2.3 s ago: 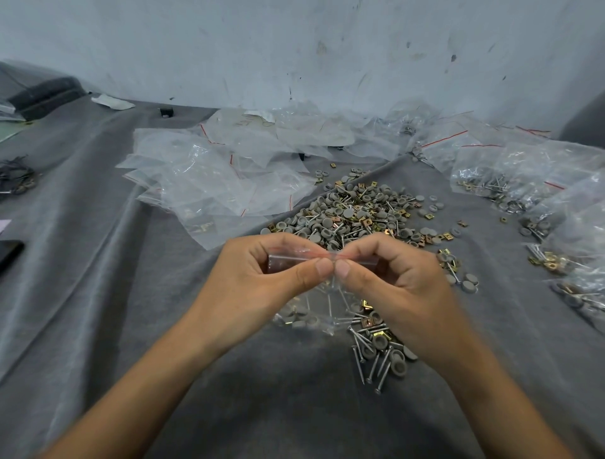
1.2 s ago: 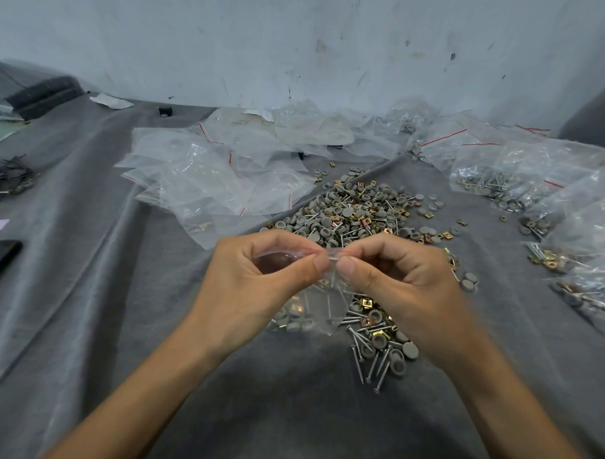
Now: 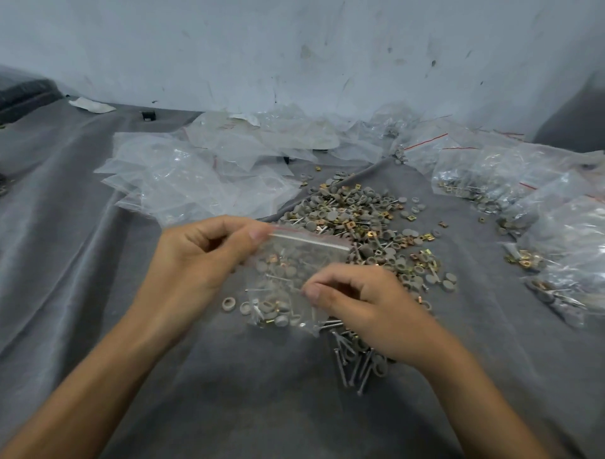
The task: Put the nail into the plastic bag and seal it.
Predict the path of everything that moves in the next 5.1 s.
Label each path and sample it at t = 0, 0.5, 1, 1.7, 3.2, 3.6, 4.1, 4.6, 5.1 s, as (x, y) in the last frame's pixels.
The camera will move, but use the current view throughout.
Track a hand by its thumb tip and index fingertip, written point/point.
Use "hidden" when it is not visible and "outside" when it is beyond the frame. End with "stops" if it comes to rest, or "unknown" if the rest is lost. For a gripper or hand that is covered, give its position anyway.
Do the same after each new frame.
clear zip bag of nails and caps: (291, 279) (441, 188) (532, 225) stops
clear zip bag: hidden hidden hidden (206, 188) (315, 234) (320, 244) (304, 250) (251, 255) (266, 270)
right hand: (310, 287)/(306, 298) (477, 201)/(465, 202) (477, 225)/(476, 215) (393, 232)/(386, 222) (334, 244)/(338, 251) (295, 277)/(294, 276) (284, 289)/(273, 276) (355, 259)/(349, 246) (380, 266)/(377, 260)

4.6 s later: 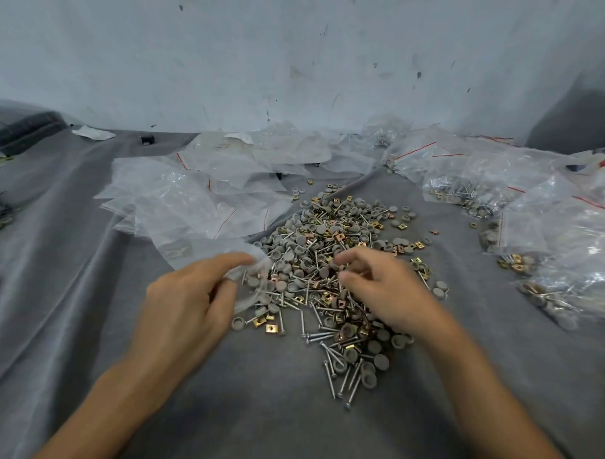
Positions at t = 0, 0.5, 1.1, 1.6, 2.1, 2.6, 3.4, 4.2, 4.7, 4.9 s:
clear zip bag: (236, 273) (253, 286) (261, 276) (253, 276) (249, 280) (263, 290) (276, 286) (274, 284) (278, 286) (282, 288)
few grey plastic caps: hidden hidden hidden (374, 255) (297, 281) (287, 282) hidden hidden hidden hidden
few grey plastic caps: hidden hidden hidden hidden hidden hidden hidden (355, 262) (354, 254) (320, 263)
left hand: (226, 280)/(253, 261) (263, 287)/(279, 279) (281, 285)/(288, 275) (276, 284)/(286, 277) (271, 278)/(294, 275) (272, 277)/(294, 272) (264, 273)/(284, 269) (265, 270)/(283, 264) (267, 273)/(286, 269) (269, 276)/(286, 270)
right hand: (342, 271)/(336, 259) (369, 276)/(367, 271) (359, 282)/(350, 271) (369, 258)/(377, 274) (294, 290)/(293, 303) (285, 291)/(292, 278) (380, 243)/(373, 235) (353, 265)/(352, 260) (350, 259)/(348, 249) (320, 270)/(317, 259)

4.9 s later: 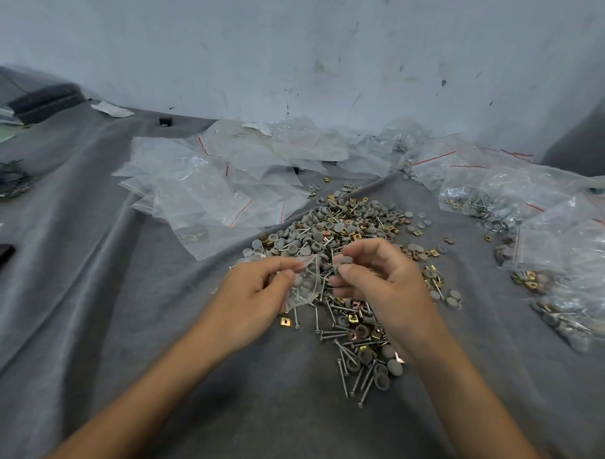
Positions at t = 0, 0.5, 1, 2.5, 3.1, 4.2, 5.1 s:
clear zip bag: (301, 282) (293, 286) (292, 287) (293, 274) (293, 274) (248, 261) (299, 284)
few grey plastic caps: (343, 261) (321, 276) (318, 274) hidden hidden hidden hidden
steel nail: hidden hidden hidden (330, 336) (325, 335) hidden (313, 273)
left hand: (288, 270)/(306, 265) (294, 273)/(319, 263) (294, 273)/(318, 264) (278, 259)/(297, 255) (278, 258)/(296, 253) (234, 230)/(258, 230) (285, 271)/(305, 264)
right hand: (342, 268)/(341, 257) (319, 279)/(317, 270) (320, 278)/(316, 267) (339, 266)/(334, 260) (319, 336)/(323, 323) (322, 327)/(333, 333) (328, 273)/(316, 263)

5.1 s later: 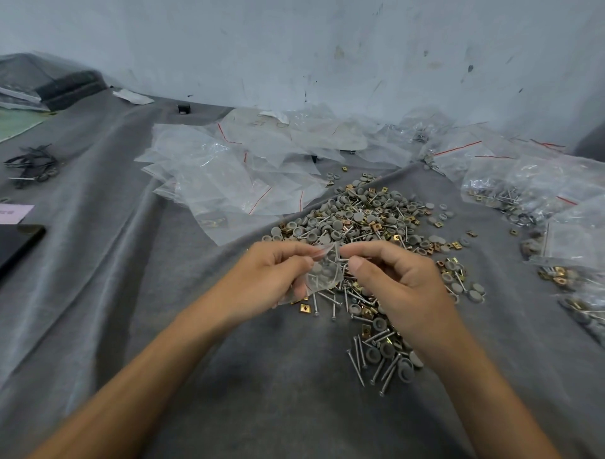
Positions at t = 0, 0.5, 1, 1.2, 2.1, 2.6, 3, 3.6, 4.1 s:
clear zip bag: (320, 271) (300, 256) (298, 256) (298, 255) (301, 256) (312, 265) (304, 258) stops
steel nail: hidden hidden hidden hidden (341, 271) (333, 249) hidden hidden hidden
steel nail: hidden hidden hidden hidden hidden hidden hidden (334, 311) (352, 256)
left hand: (306, 258)/(327, 252) (287, 238)/(308, 236) (285, 237)/(305, 233) (285, 237)/(305, 233) (287, 239)/(307, 237) (299, 249)/(319, 246) (289, 241)/(310, 238) stops
right hand: (351, 260)/(340, 250) (340, 286)/(336, 283) (320, 293)/(328, 292) (325, 295)/(331, 291) (344, 265)/(345, 278) (341, 257)/(341, 248) (336, 291)/(358, 302) (332, 308)/(344, 313) (355, 262)/(355, 269)

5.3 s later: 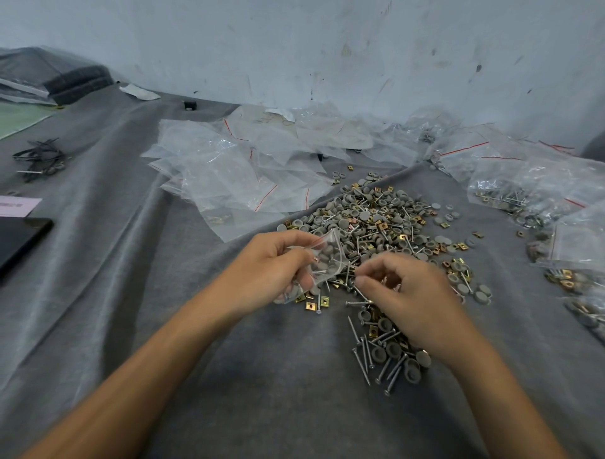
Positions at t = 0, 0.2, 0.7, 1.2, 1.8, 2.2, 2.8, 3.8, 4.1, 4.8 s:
steel nail: (357, 303) (357, 303) (356, 302) (355, 273) (363, 243) (357, 241) (358, 246) hidden hidden hidden
square brass nut: (324, 302) (324, 302) (324, 302) (324, 302) (324, 302) (324, 302) (324, 302) (324, 302) (324, 302) (342, 270)
left hand: (305, 252)/(328, 244) (305, 252)/(328, 243) (307, 252)/(329, 242) (305, 252)/(327, 241) (308, 253)/(329, 244) (308, 252)/(329, 243) (305, 250)/(327, 241) (308, 251)/(328, 241) (310, 253)/(331, 245) (297, 244)/(316, 233)
right hand: (356, 280)/(357, 282) (347, 297)/(358, 293) (351, 295)/(360, 291) (360, 272)/(361, 282) (369, 249)/(363, 253) (366, 251)/(357, 239) (367, 257)/(359, 246) (375, 245)/(367, 253) (354, 253)/(355, 271) (332, 291)/(328, 287)

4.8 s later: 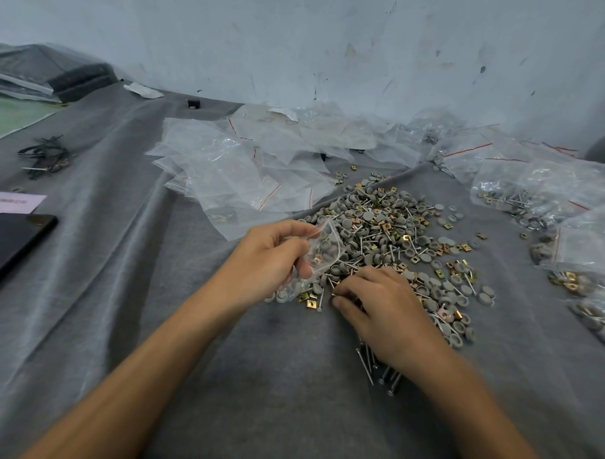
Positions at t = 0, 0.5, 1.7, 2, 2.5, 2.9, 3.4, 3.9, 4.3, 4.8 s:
clear zip bag: (316, 256) (329, 266) stops
square brass nut: (347, 272) (362, 248) hidden hidden hidden hidden hidden hidden hidden hidden
left hand: (301, 244)/(321, 233) (314, 256)/(336, 246) stops
right hand: (336, 291)/(332, 287) (370, 250)/(366, 256) (371, 281)/(369, 286) (381, 253)/(376, 266) (383, 246)/(382, 276) (363, 285)/(367, 272) (356, 292)/(365, 279) (361, 287)/(365, 284) (353, 290)/(355, 279) (377, 267)/(370, 270)

